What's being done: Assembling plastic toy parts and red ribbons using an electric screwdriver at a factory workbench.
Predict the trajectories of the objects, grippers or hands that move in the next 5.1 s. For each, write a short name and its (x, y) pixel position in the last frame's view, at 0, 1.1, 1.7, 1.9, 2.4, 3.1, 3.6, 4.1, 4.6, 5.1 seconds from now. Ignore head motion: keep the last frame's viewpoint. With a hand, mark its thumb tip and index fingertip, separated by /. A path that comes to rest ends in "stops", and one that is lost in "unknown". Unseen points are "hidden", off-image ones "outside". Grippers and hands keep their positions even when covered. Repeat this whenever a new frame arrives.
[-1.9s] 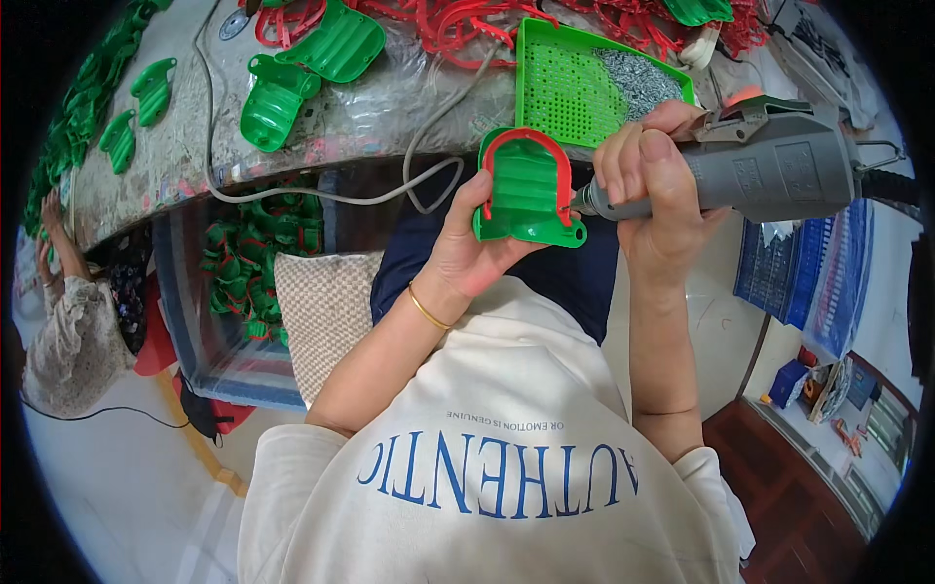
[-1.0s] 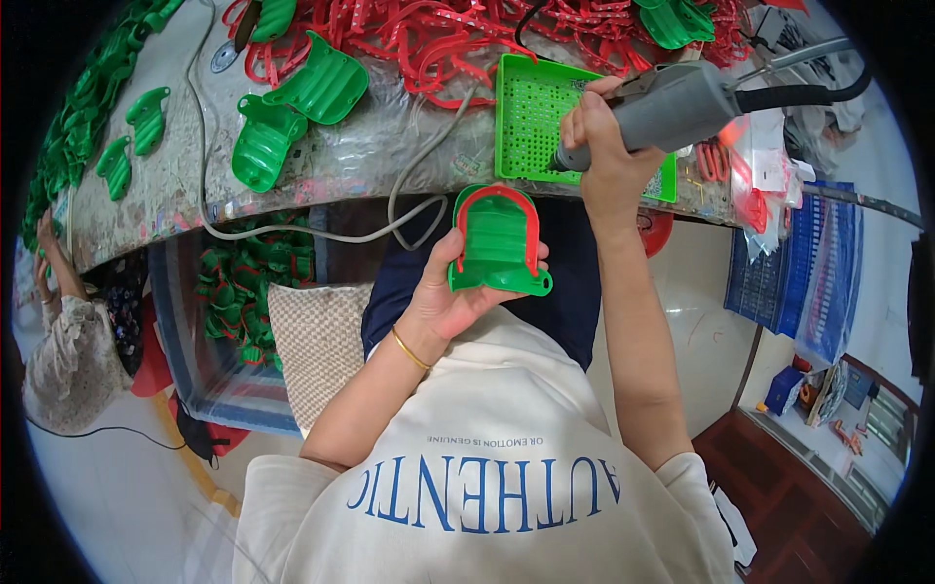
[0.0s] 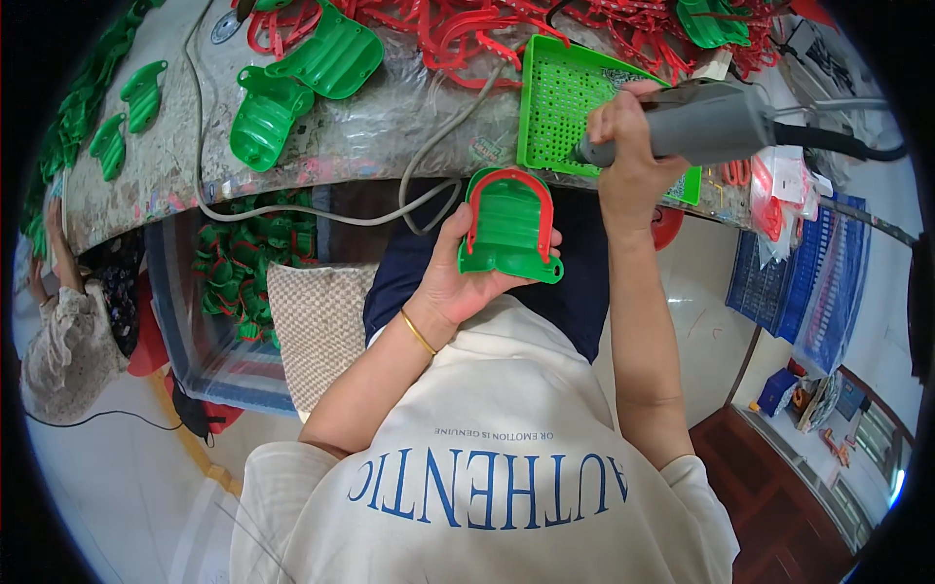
grey electric screwdriver: (690, 126) (644, 244) (641, 275) (813, 166) (802, 35) hidden hidden hidden hidden hidden
green toy shell with red trim: (508, 226) (512, 237) (525, 238) (490, 231) (249, 298) hidden hidden hidden hidden hidden
green plastic toy shell: (266, 118) (266, 118) (266, 118) (266, 118) (266, 118) (256, 121) (360, 141) (426, 144) (428, 260) (391, 209)
left hand: (457, 197)/(536, 201) (473, 197)/(534, 193) (488, 201)/(533, 195) (443, 213)/(512, 196) (220, 310)/(244, 272) (266, 177)/(252, 169) (322, 212)/(353, 181) (363, 187)/(420, 182) (398, 188)/(463, 193) (327, 183)/(420, 156)
right hand: (612, 95)/(624, 83) (543, 180)/(544, 169) (599, 216)/(582, 161) (794, 117)/(760, 52) (794, 32)/(797, 22) (498, 124)/(493, 105) (464, 53)/(442, 55) (493, 87)/(477, 96) (494, 283)/(476, 274) (511, 10)/outside

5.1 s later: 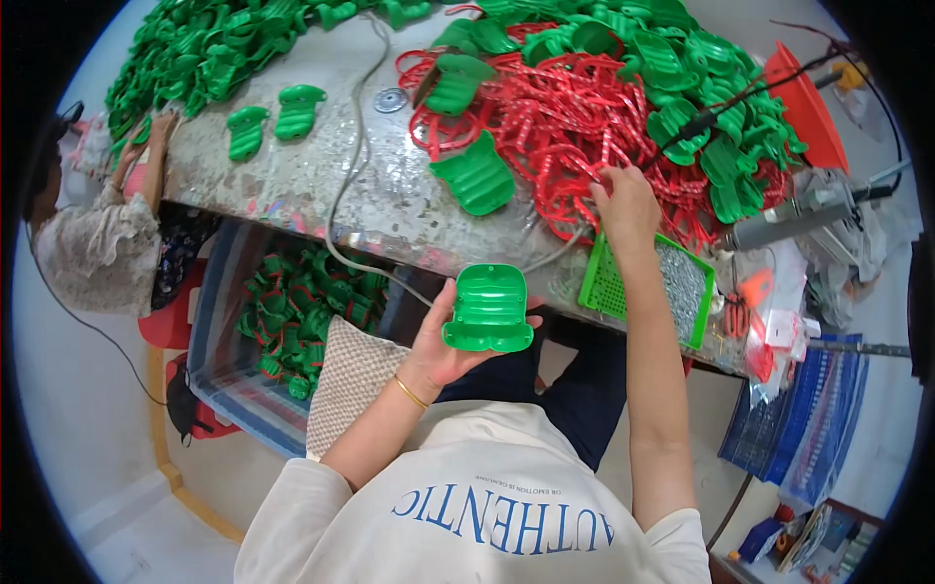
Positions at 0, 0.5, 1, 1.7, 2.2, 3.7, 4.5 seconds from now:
green plastic toy shell: (489, 308) (488, 293) (532, 288) (554, 314) (556, 313) (561, 322) (559, 325)
red U-shaped strip with white teeth: hidden hidden (535, 293) (559, 308) (574, 309) (572, 317) (564, 311)
left hand: (449, 273)/(516, 277) (443, 270)/(507, 268) (496, 274)/(546, 265) (526, 300)/(564, 287) (538, 323)/(555, 270) (547, 332)/(557, 277) (559, 336)/(558, 280)
right hand: (597, 182)/(606, 173) (646, 153)/(653, 131) (545, 288)/(546, 266) (590, 288)/(596, 279) (589, 298)/(586, 295) stops

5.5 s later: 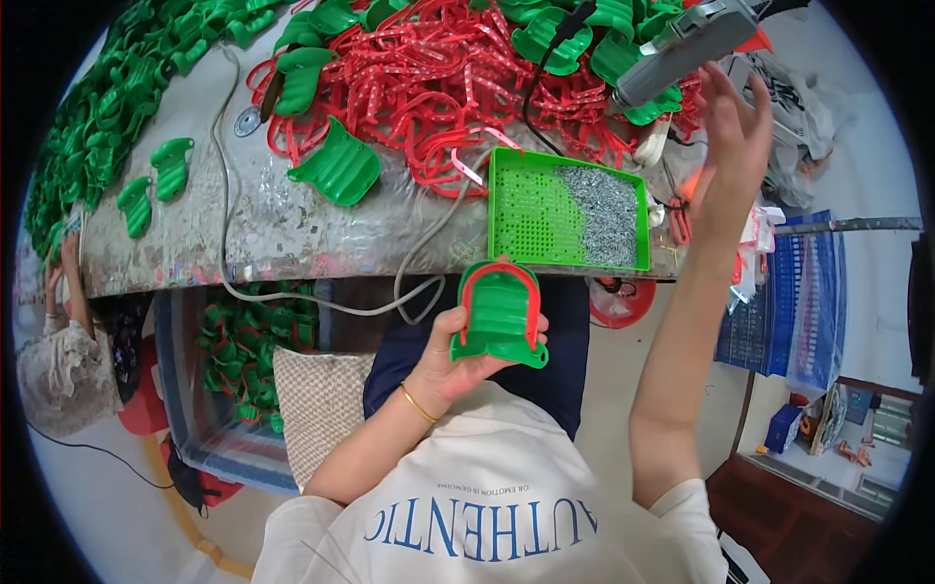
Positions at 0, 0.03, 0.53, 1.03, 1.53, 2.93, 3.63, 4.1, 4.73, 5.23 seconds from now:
grey electric screwdriver: (687, 51) (687, 51) (738, 183) (680, 177) (626, 167) (647, 204) (629, 235) (628, 255) (631, 194) (600, 169)
green plastic toy shell: (498, 312) (506, 316) (519, 318) (519, 316) (514, 315) (511, 315) (514, 322) (514, 325) (508, 335) (503, 327)
red U-shaped strip with white teeth: (500, 289) (508, 293) (520, 295) (520, 294) (516, 292) (512, 292) (515, 299) (515, 302) (510, 313) (504, 306)
left hand: (460, 309)/(508, 266) (469, 310)/(516, 270) (489, 303)/(535, 287) (492, 306)/(530, 277) (483, 301)/(537, 296) (480, 298)/(532, 293) (483, 307)/(529, 285) (485, 315)/(529, 290) (483, 326)/(519, 287) (469, 311)/(511, 280)
right hand: (716, 110)/(727, 80) (721, 83)/(726, 50) (755, 211)/(684, 135) (622, 152)/(629, 141) (575, 152)/(582, 145) (596, 176)/(602, 161) (573, 213)/(577, 198) (569, 225)/(575, 216) (578, 176)/(587, 160) (543, 160)/(552, 152)

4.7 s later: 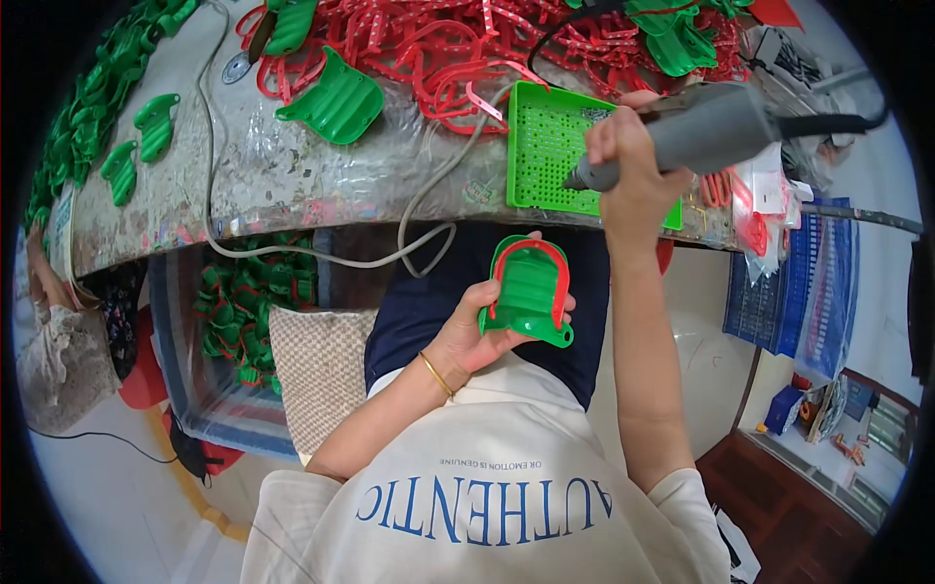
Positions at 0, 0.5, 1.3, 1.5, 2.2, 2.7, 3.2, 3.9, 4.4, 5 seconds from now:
grey electric screwdriver: (684, 137) (642, 109) (691, 134) (729, 232) (728, 251) (757, 255) (683, 139) (637, 135) (705, 141) (647, 165)
green plastic toy shell: (527, 292) (521, 283) (515, 276) (517, 263) (523, 253) (524, 242) (471, 219) (477, 224) (486, 224) (497, 235)
red U-shaped strip with white teeth: (530, 267) (523, 259) (517, 248) (517, 233) (523, 222) (526, 206) (469, 187) (476, 196) (483, 194) (485, 198)
left hand: (500, 281)/(540, 239) (484, 264)/(531, 230) (476, 256)/(526, 222) (473, 246)/(534, 222) (479, 228)/(540, 216) (473, 205)/(542, 206) (410, 200)/(493, 188) (426, 204)/(495, 193) (435, 201)/(510, 197) (456, 205)/(514, 196)
right hand: (619, 113)/(628, 97) (575, 95)/(584, 87) (628, 100)/(634, 88) (670, 186)/(667, 151) (647, 213)/(648, 183) (672, 230)/(664, 191) (605, 120)/(615, 108) (572, 121)/(582, 113) (637, 110)/(637, 78) (531, 144)/(527, 113)

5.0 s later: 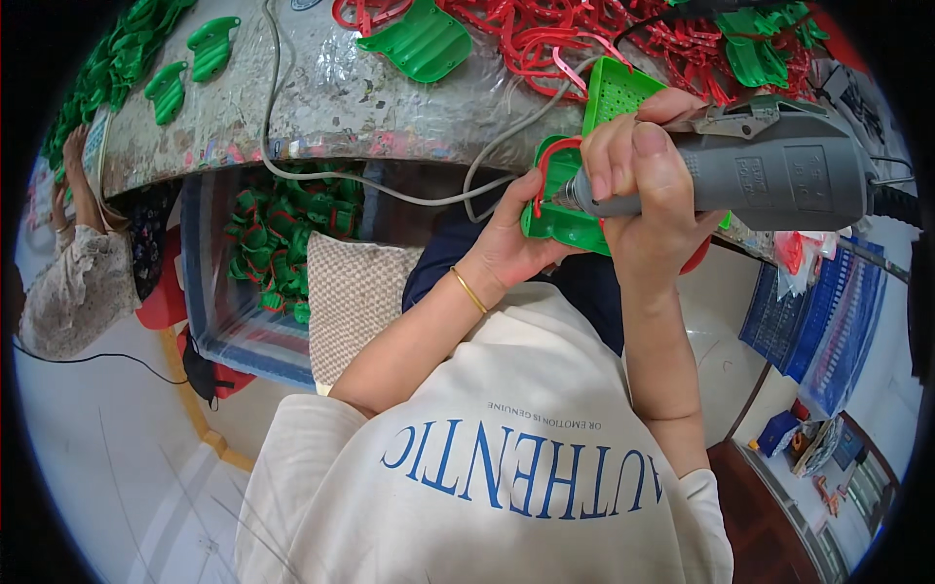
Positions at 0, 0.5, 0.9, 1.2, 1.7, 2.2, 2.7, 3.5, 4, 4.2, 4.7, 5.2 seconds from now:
grey electric screwdriver: (738, 175) (729, 186) (723, 180) (791, 155) (838, 122) hidden hidden hidden hidden hidden hidden hidden
green plastic toy shell: (564, 197) (567, 202) (566, 200) (314, 236) hidden hidden hidden hidden hidden hidden hidden hidden
green plastic toy shell: (421, 39) (421, 39) (421, 39) (421, 39) (421, 39) (386, 52) (453, 131) (473, 168) (457, 151) (457, 135) (509, 148) (510, 152)
red U-shaped strip with white teeth: (558, 161) (563, 165) (570, 172) (308, 218) hidden hidden hidden hidden hidden hidden hidden hidden
red U-shaped strip with white teeth: hidden hidden hidden hidden hidden hidden hidden hidden (479, 24) (449, 94) (512, 126) (533, 126)
left hand: (531, 161)/(583, 163) (539, 166)/(588, 169) (545, 176)/(576, 154) (270, 245)/(317, 187) (337, 144)/(316, 122) (354, 71)/(356, 62) (434, 130)/(440, 101) (419, 148)/(496, 139) (403, 139)/(477, 121) (401, 140)/(466, 113) (450, 138)/(520, 116) (478, 165)/(517, 114)
right hand: (638, 127)/(636, 98) (640, 147)/(638, 117) (704, 155)/(695, 115) (825, 109)/(813, 88) (812, 101)/(817, 86) (759, 131)/(789, 112) (520, 158)/(529, 115) (554, 85)/(552, 70) (533, 27)/(516, 27) (476, 136)/(481, 125) (544, 113)/(546, 99) (560, 128)/(556, 120)

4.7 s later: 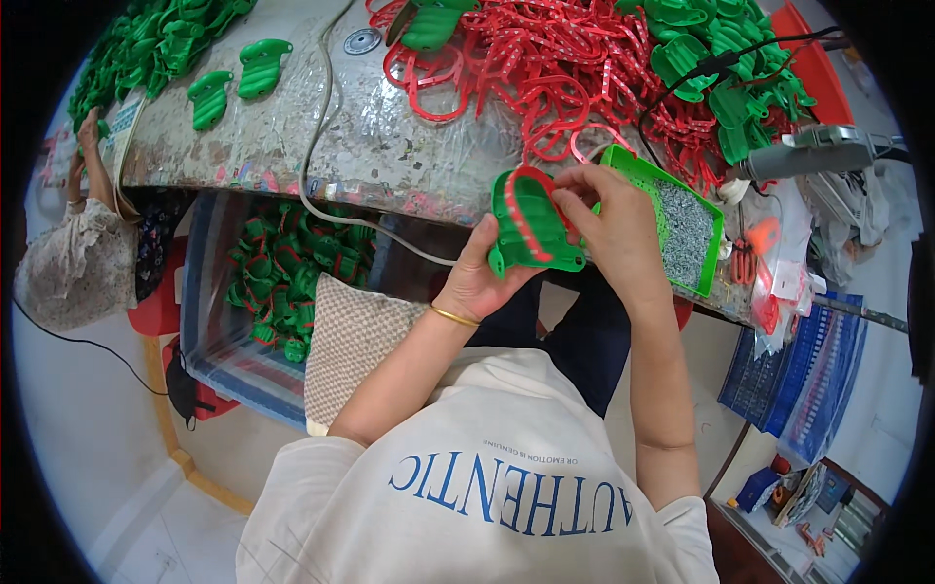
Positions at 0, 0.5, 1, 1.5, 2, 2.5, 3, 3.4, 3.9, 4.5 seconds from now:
grey electric screwdriver: (806, 155) (806, 155) (806, 155) (806, 155) (806, 155) (806, 155) (822, 211) (779, 209) (713, 195) (709, 197)
green plastic toy shell: (530, 223) (533, 228) (543, 228) (552, 234) (553, 231) (565, 260) (584, 288) (571, 276) stops
red U-shaped strip with white teeth: (535, 204) (551, 205) (562, 218) (563, 224) (558, 217) (566, 239) (588, 266) (573, 255) stops
left hand: (485, 210)/(539, 194) (509, 237)/(538, 192) (531, 250)/(534, 184) (568, 270)/(537, 178) (571, 262)/(539, 180) (542, 260)/(569, 215) (560, 276)/(593, 251) (542, 261)/(584, 249) (544, 266)/(576, 248) (541, 265)/(585, 268)
right hand: (563, 196)/(566, 183) (574, 209)/(570, 201) (579, 218)/(577, 209) (583, 221)/(585, 213) (580, 223)/(585, 214) (663, 232)/(677, 217) (804, 222)/(775, 141) (727, 173)/(732, 157) (662, 170)/(668, 164) (662, 169)/(668, 165)

